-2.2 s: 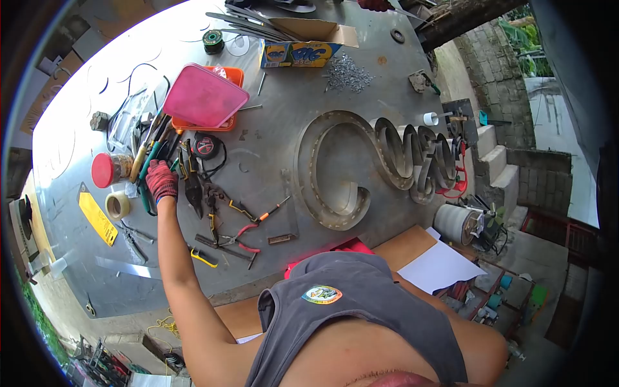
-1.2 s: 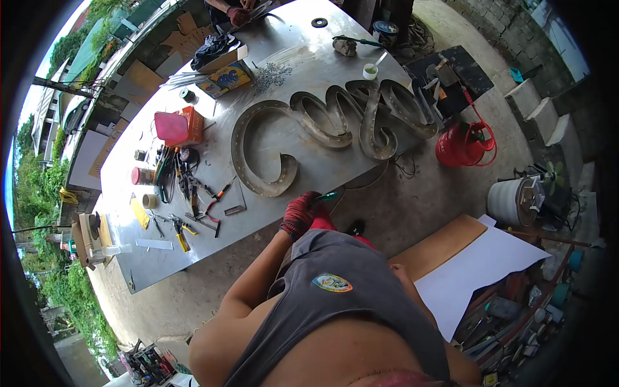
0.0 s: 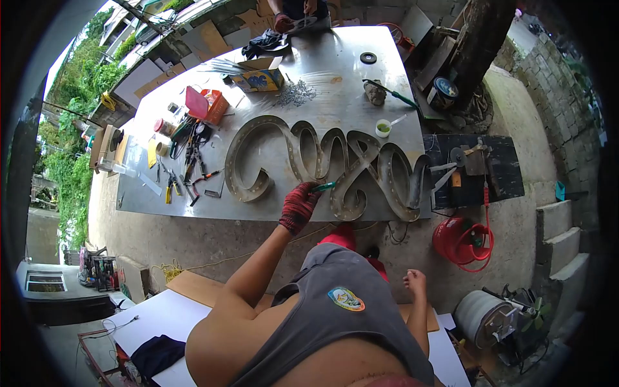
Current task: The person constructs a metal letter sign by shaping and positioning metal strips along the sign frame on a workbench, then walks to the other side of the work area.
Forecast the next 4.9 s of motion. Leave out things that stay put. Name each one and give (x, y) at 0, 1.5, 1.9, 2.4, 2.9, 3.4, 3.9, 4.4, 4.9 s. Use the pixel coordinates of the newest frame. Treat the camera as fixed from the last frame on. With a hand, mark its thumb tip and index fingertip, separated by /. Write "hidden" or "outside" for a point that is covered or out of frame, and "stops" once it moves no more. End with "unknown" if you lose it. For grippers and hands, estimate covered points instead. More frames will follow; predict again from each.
green-handled hand tool: (323, 187) (299, 136) (305, 143) (294, 149) (306, 144) (320, 140) (363, 158) (369, 167) (368, 163)
left hand: (319, 193)/(318, 186) (296, 141)/(295, 137) (301, 146)/(300, 143) (291, 154)/(290, 150) (301, 150)/(301, 145) (314, 142)/(314, 137) (344, 106)/(346, 97) (332, 86)/(328, 77) (335, 77)/(328, 70)
right hand: (407, 271)/(406, 270) (369, 152)/(366, 149) (373, 157)/(370, 155) (360, 152)/(358, 149) (365, 160)/(364, 157) (355, 150)/(357, 141) (360, 159)/(363, 160) (365, 167)/(367, 169) (365, 164)/(366, 165)

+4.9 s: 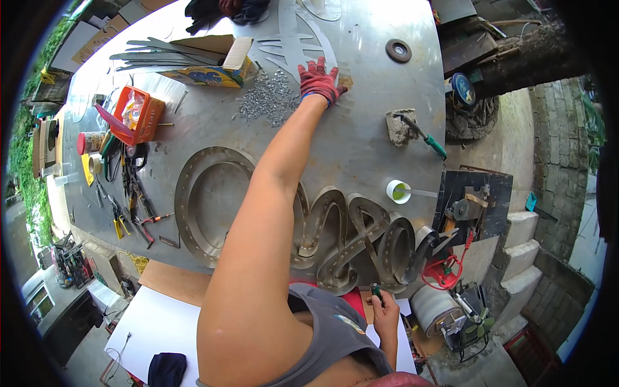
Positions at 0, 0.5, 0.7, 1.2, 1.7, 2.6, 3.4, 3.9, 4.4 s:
green-handled hand tool: (377, 292) (374, 294) (374, 296) (370, 302) (355, 316) (398, 343) (399, 354) (400, 356) (404, 353)
left hand: (345, 88)/(333, 67) (332, 109)/(323, 84) unknown
right hand: (375, 297)/(374, 291) (372, 298)/(371, 292) (372, 300)/(371, 295) (368, 308)/(368, 302) (354, 322)/(354, 315) (396, 347)/(395, 341) (398, 358)/(398, 352) (399, 360)/(398, 354) (403, 357)/(402, 352)

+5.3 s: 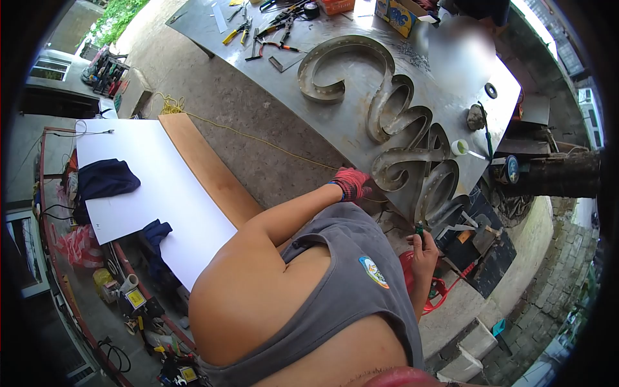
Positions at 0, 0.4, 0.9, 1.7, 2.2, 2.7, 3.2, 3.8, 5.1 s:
green-handled hand tool: (421, 234) (404, 198) (400, 215) (452, 279) (474, 252) (476, 242) (478, 234) (475, 236) (480, 231)
left hand: (369, 191)/(366, 179) (314, 164)/(311, 164) (320, 156)/(318, 157) (352, 231)/(350, 226) (362, 196)/(357, 194) (341, 234)/(335, 234) (366, 253)/(362, 248) (363, 258)/(358, 254) (369, 263)/(363, 259)
right hand: (418, 235)/(417, 231) (404, 202)/(404, 197) (397, 220)/(401, 216) (449, 276)/(450, 274) (470, 248)/(471, 246) (469, 238)/(478, 227) (477, 234)/(478, 230) (476, 232)/(478, 226) (478, 223)/(477, 227)

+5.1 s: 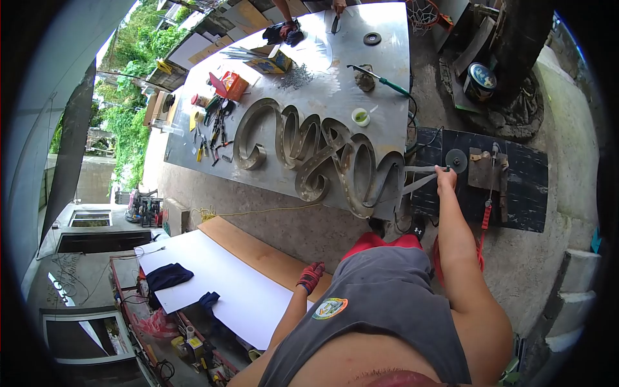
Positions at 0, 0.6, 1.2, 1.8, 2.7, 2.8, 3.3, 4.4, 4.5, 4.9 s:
green-handled hand tool: (447, 170) (448, 170) (449, 172) (450, 175) (444, 231) stops
left hand: (323, 265)/(324, 263) (320, 262)/(321, 261) (321, 261)/(322, 259) (323, 261)/(323, 260) (337, 242)/(337, 241) stops
right hand: (436, 165)/(440, 169) (442, 167)/(443, 168) (444, 167)/(444, 169) (446, 172)/(447, 174) (439, 228)/(438, 228) stops

